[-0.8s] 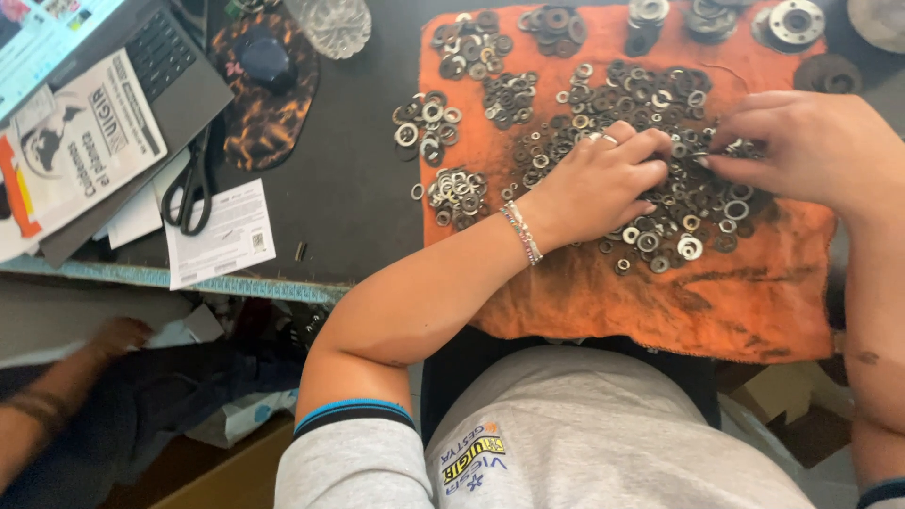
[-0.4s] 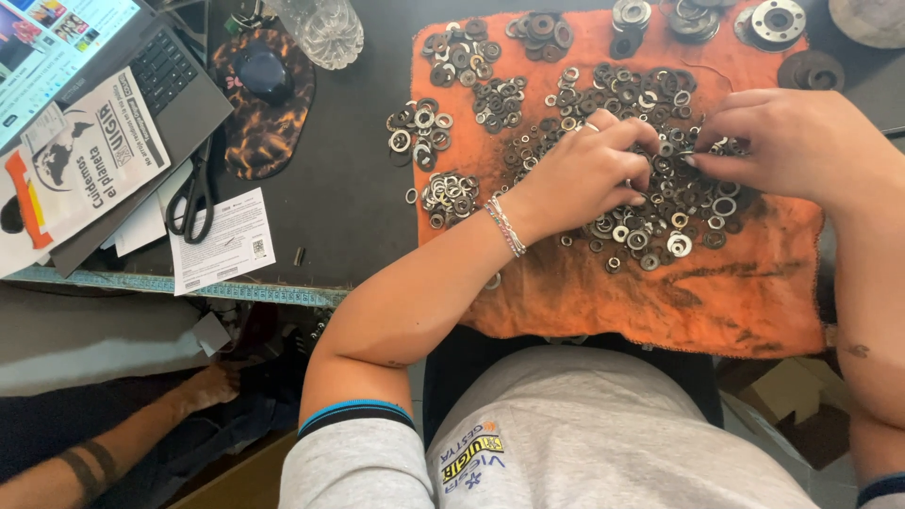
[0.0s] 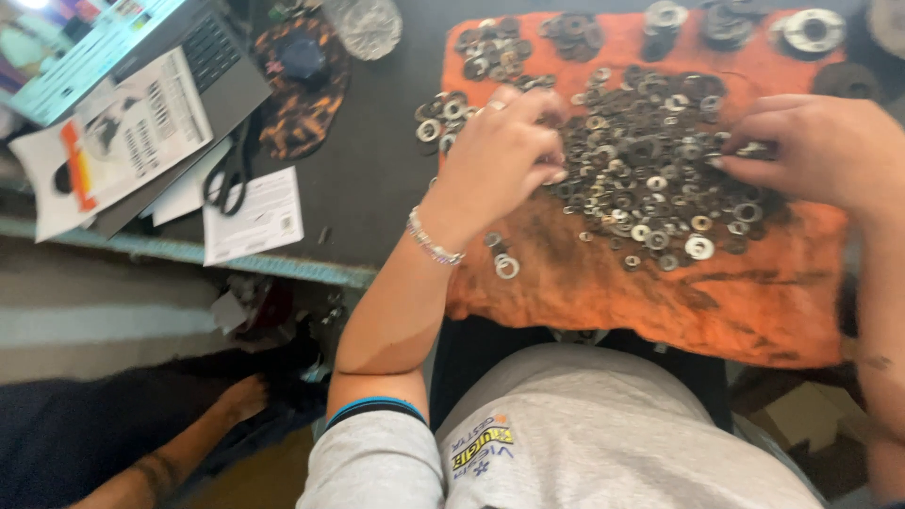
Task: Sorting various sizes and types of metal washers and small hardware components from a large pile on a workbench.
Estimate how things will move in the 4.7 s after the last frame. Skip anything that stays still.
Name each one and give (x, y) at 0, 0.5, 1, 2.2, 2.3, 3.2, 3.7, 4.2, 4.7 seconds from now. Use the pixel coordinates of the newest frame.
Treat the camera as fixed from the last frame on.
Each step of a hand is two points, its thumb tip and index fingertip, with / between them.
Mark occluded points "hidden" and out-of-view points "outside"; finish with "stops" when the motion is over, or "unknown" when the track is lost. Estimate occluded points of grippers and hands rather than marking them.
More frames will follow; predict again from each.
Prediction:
left hand: (563, 171)/(546, 169) (453, 149)/(463, 135) (626, 222)/(639, 183) (628, 192)/(623, 160) (624, 188)/(617, 162) (590, 206)/(582, 199) (593, 214)/(619, 187) (598, 203)/(592, 194) (587, 108)/(583, 116)
right hand: (725, 160)/(738, 155) (723, 156)/(735, 144) (712, 164)/(716, 151) stops

